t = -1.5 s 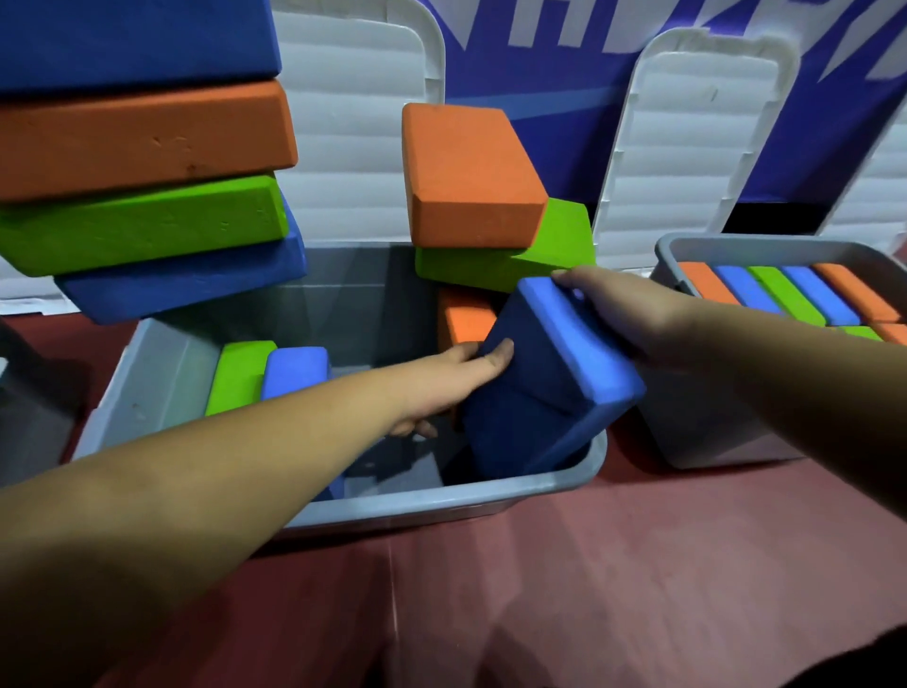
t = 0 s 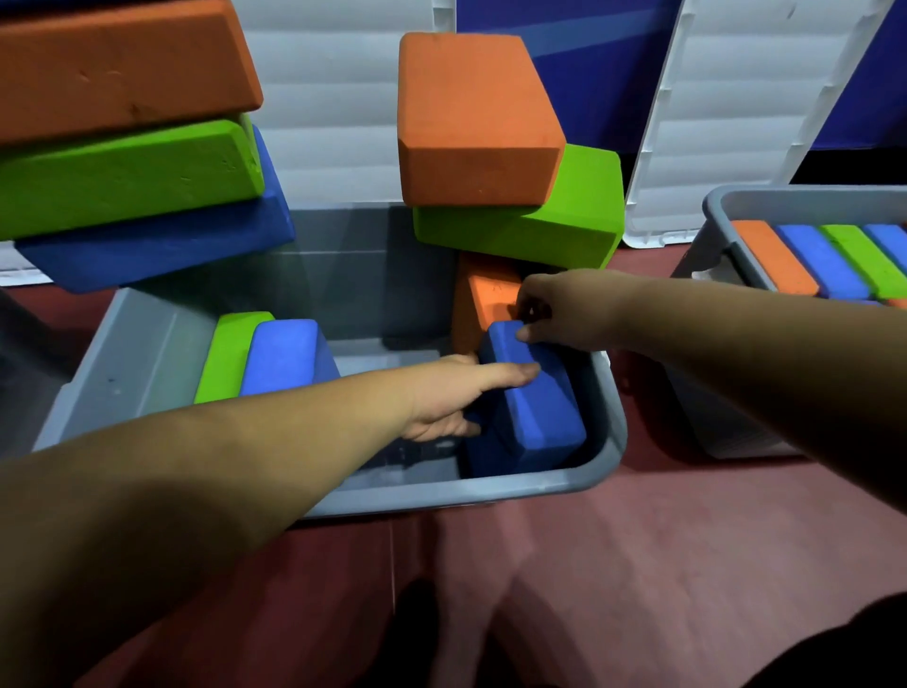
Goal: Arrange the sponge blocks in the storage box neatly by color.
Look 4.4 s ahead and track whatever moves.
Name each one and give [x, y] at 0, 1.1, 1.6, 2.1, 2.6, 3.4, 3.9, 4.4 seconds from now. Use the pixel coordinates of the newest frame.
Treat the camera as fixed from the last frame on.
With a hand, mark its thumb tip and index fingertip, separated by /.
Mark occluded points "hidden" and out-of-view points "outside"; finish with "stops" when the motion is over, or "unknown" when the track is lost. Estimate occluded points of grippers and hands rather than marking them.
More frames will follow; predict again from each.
blue sponge block: [530, 394] [520, 423] stops
blue sponge block: [288, 362] [288, 362] [294, 395] [356, 404] [439, 412] [388, 333] [395, 332] [398, 330]
green sponge block: [230, 356] [230, 356] [230, 356] [223, 394] [245, 386] [266, 405] [271, 400] [306, 404]
left hand: [538, 371]/[524, 370] [337, 355]/[345, 363] [246, 419]/[254, 372] [228, 421]/[214, 370] [281, 427]/[234, 352] [308, 355]/[257, 321] [304, 380]/[268, 317] [343, 374]/[292, 312]
right hand: [517, 336]/[523, 315] [432, 338]/[463, 339] [264, 361]/[312, 330] [327, 372]/[379, 317] [412, 401]/[449, 334] [392, 383]/[438, 293] [401, 343]/[390, 280] [423, 347]/[414, 281]

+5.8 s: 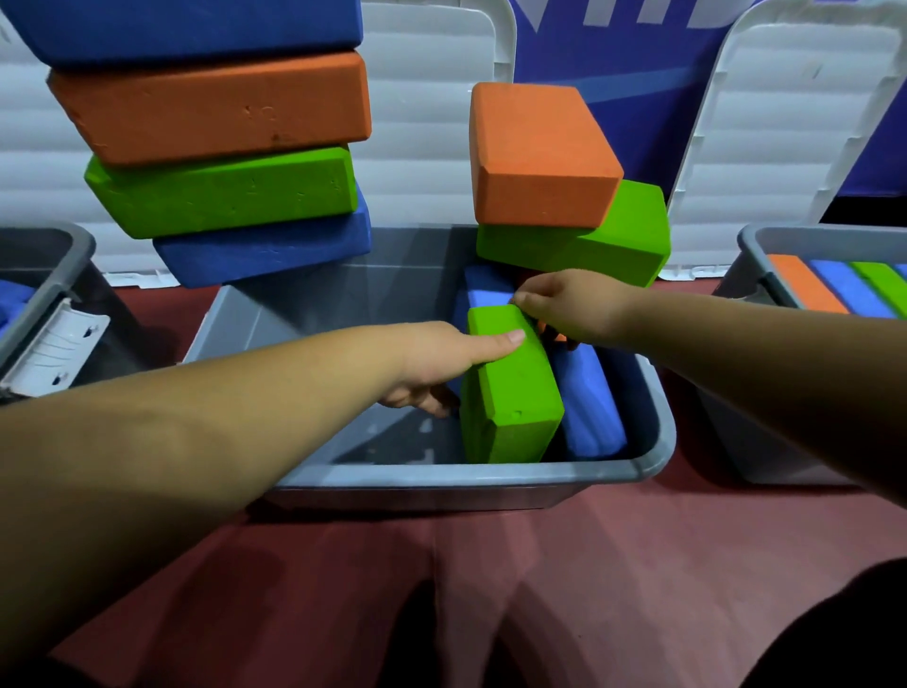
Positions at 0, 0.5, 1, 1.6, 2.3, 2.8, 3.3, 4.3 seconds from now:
green sponge block: [507, 386] [507, 406] [497, 406] [508, 405] [493, 403] stops
orange sponge block: [541, 155] [541, 155] [541, 155] [541, 155] [542, 151] [544, 143] [499, 245] [446, 289]
left hand: [526, 335]/[503, 360] [521, 374]/[477, 372] [506, 381]/[500, 377] [518, 391]/[503, 390] [504, 225]/[488, 175] [505, 222]/[526, 163] [490, 243]/[479, 227] [440, 266]/[439, 270]
right hand: [516, 297]/[516, 316] [514, 361]/[518, 328] [497, 364]/[523, 327] [543, 329]/[526, 322] [622, 231]/[614, 248] [641, 119]/[632, 117] [520, 136]/[518, 148] [493, 275]/[471, 248]

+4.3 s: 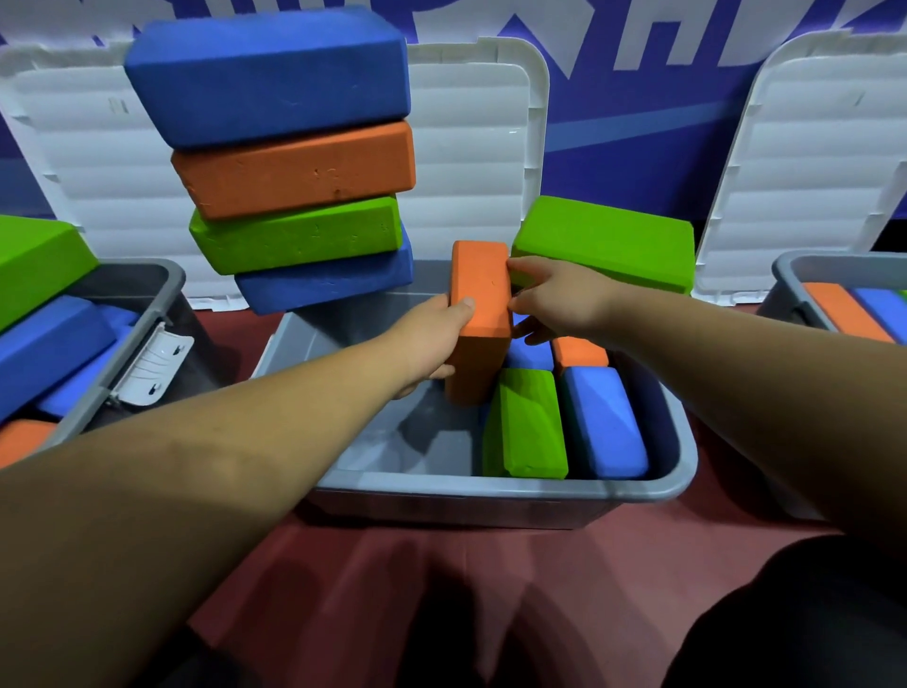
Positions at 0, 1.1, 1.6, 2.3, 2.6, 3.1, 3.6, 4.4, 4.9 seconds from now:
orange sponge block: [478, 319] [467, 345] [463, 358] [451, 330] stops
green sponge block: [607, 248] [607, 248] [607, 248] [607, 248] [613, 255] [554, 263] [509, 345] [489, 369] [477, 383]
left hand: [473, 297]/[473, 300] [458, 314]/[453, 325] [460, 337]/[454, 351] [501, 312]/[484, 285] [532, 302]/[526, 221] [479, 233]/[436, 263] [442, 333]/[432, 378] [462, 276]/[488, 355] [462, 319]/[456, 360]
right hand: [520, 307]/[502, 282] [524, 327]/[494, 322] [518, 355]/[490, 342] [591, 272]/[584, 288] [710, 291]/[717, 294] [645, 217]/[639, 262] [546, 253]/[548, 274] [487, 271]/[486, 287] [486, 305]/[490, 316]

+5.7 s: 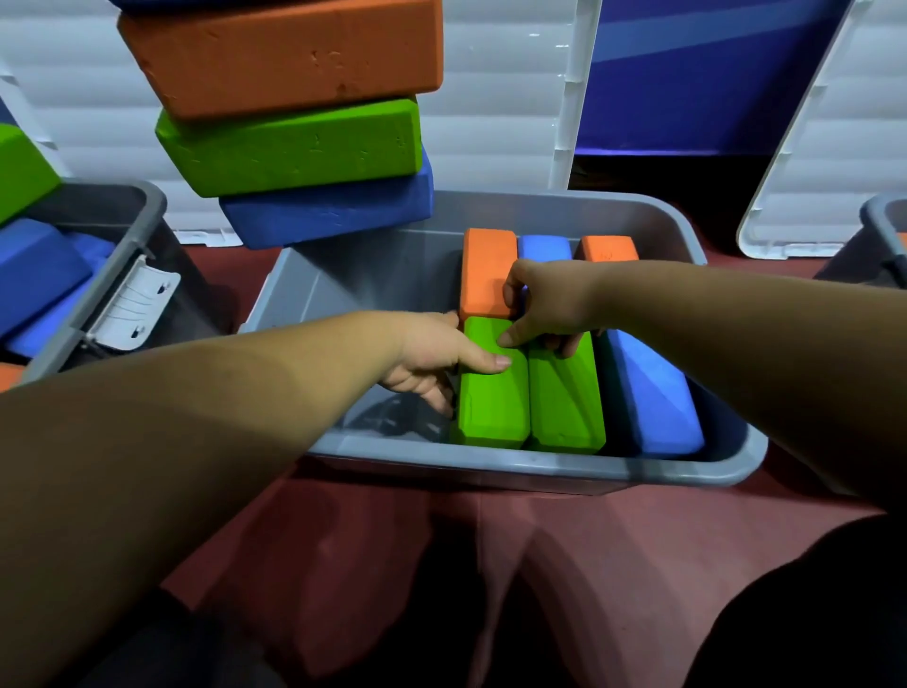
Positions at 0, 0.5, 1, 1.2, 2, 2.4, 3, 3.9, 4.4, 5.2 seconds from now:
blue sponge block: outside outside outside outside [653, 33] [613, 182] [655, 177] stops
orange sponge block: [286, 57] [286, 57] [286, 57] [289, 44] [628, 131] [647, 273] [549, 280] stops
green sponge block: [292, 146] [292, 146] [292, 146] [292, 146] [292, 146] [292, 146] [292, 146] [278, 107] [334, 95] [458, 95]
blue sponge block: [329, 209] [329, 209] [329, 209] [329, 209] [329, 209] [329, 209] [329, 209] [324, 206] [333, 192] [272, 141]
left hand: [509, 373]/[495, 351] [467, 328]/[464, 334] [247, 226]/[249, 225] [133, 83]/[49, 20] [515, 156]/[520, 45] [502, 266]/[494, 231] [366, 223]/[383, 225] [216, 208]/[199, 172] [233, 178]/[229, 178] [286, 143]/[189, 97]
right hand: [502, 344]/[517, 306] [517, 299]/[530, 310] [425, 109]/[443, 76] [410, 58]/outside [770, 154]/[804, 109] [750, 214]/[773, 210] [514, 135]/[500, 131] [375, 71]/[412, 126] [451, 60]/[458, 108] outside/[584, 65]

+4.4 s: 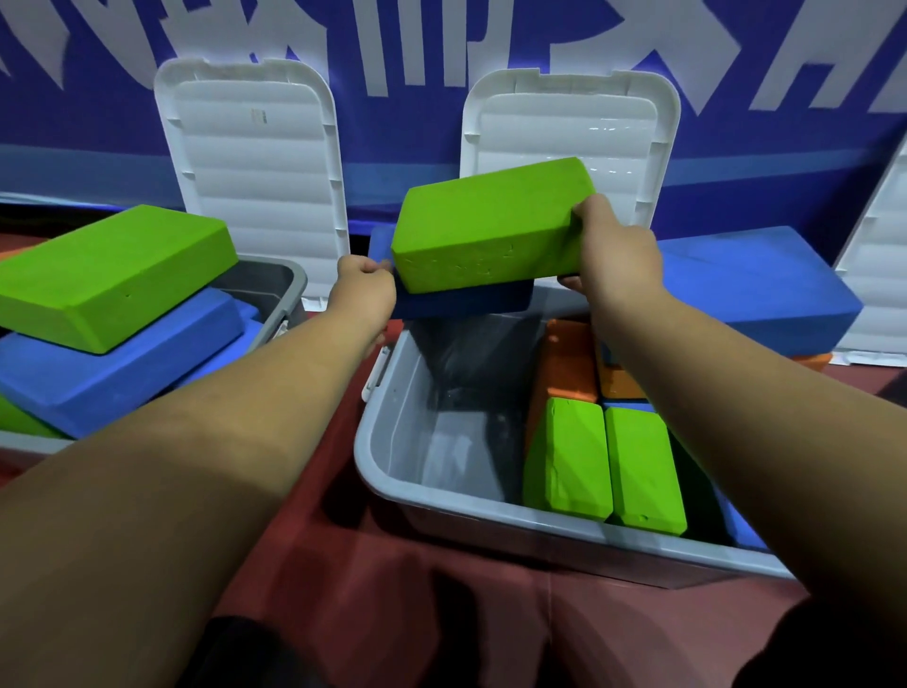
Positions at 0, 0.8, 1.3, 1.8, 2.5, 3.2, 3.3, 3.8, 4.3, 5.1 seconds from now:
blue sponge block: [744, 292] [744, 292] [744, 292] [744, 292] [744, 292] [744, 292] [744, 292] [744, 292] [744, 292] [677, 301]
green sponge block: [492, 224] [597, 233] [594, 259] [547, 275] [543, 295] [529, 322] [526, 326] [523, 344] [526, 352] [533, 363]
blue sponge block: [453, 284] [442, 252] [460, 390] [521, 449] stops
left hand: [387, 271]/[381, 270] [460, 258]/[390, 221] [502, 373]/[429, 329] [535, 467]/[490, 459] [516, 437]/[496, 318] [510, 388]/[507, 362] [509, 390]/[509, 386] [506, 411]/[505, 400] [492, 408]/[496, 412] [564, 316]/[539, 347]
right hand: [586, 207]/[582, 236] [729, 171]/[690, 215] [635, 164]/[647, 197] [560, 201]/[596, 186] [534, 233]/[570, 227] [537, 301]/[538, 283] [531, 312]/[526, 292] [551, 381]/[539, 369] [544, 397]/[544, 398] [745, 244]/[726, 250]

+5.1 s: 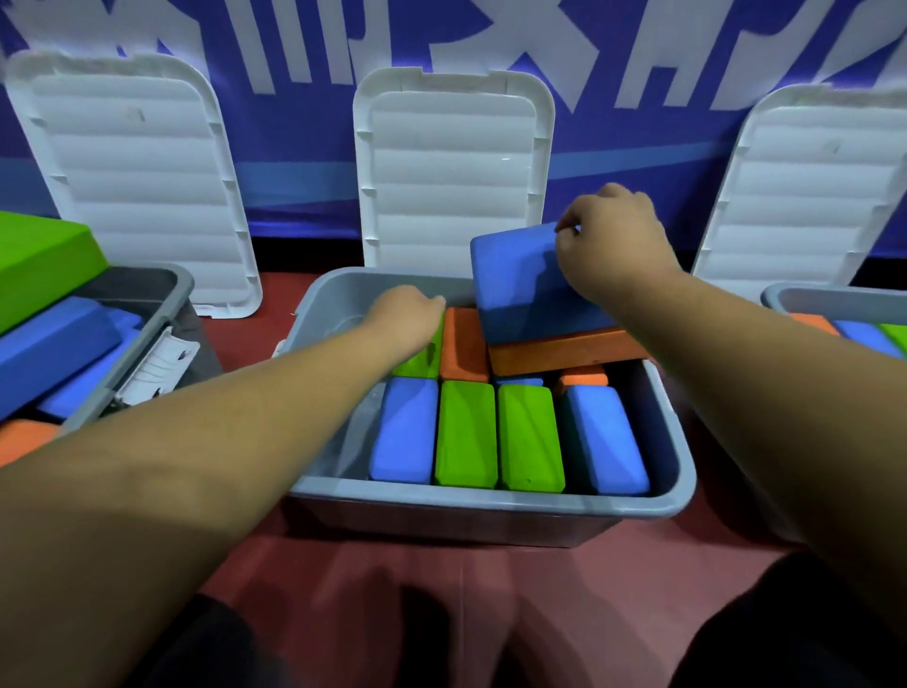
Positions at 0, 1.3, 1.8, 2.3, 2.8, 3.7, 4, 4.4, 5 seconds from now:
blue sponge block: [546, 281] [361, 328] [365, 344] [368, 356] [371, 363] [382, 323] stops
orange sponge block: [567, 350] [567, 350] [567, 350] [567, 350] [567, 350] [572, 317] [458, 334] [376, 354] [325, 384]
left hand: [443, 301]/[426, 332] [346, 266]/[370, 293] [359, 319]/[353, 323] [364, 337]/[356, 340] [357, 349]/[348, 345] [485, 308]/[470, 332] [373, 302]/[367, 320] [321, 348]/[326, 363] [343, 335]/[354, 346]
right hand: [579, 223]/[571, 230] [400, 310]/[376, 287] [418, 345]/[374, 312] [417, 367]/[377, 335] [421, 356]/[413, 351] [611, 281]/[624, 298] [507, 263]/[518, 280] [446, 247]/[451, 265] [376, 296]/[374, 310]

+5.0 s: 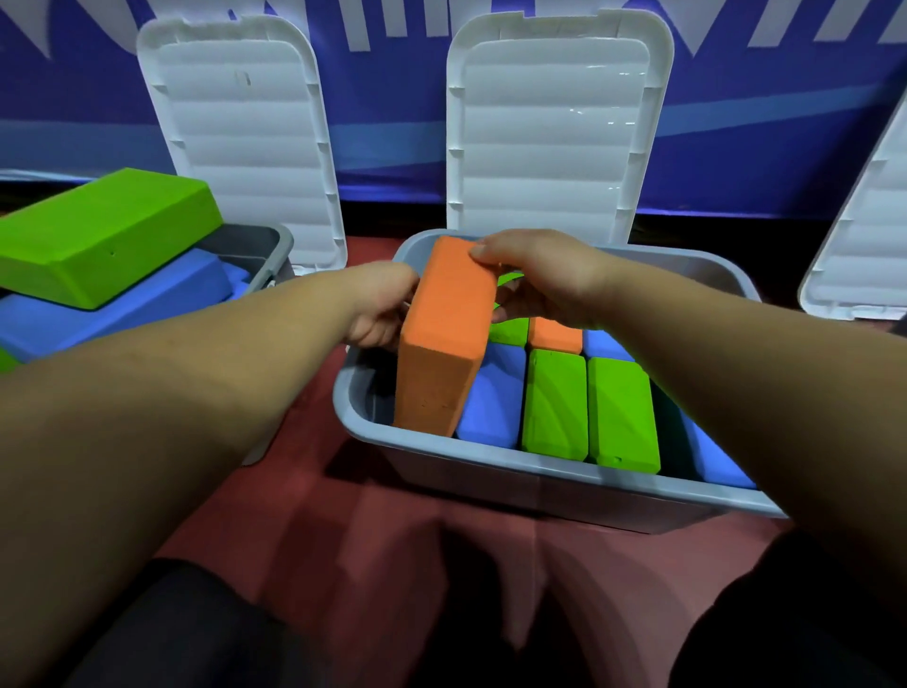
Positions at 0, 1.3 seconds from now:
orange sponge block: [445, 335] [437, 391]
left hand: [435, 296]/[444, 308] [442, 324]/[419, 349]
right hand: [475, 255]/[470, 271] [503, 334]/[487, 332]

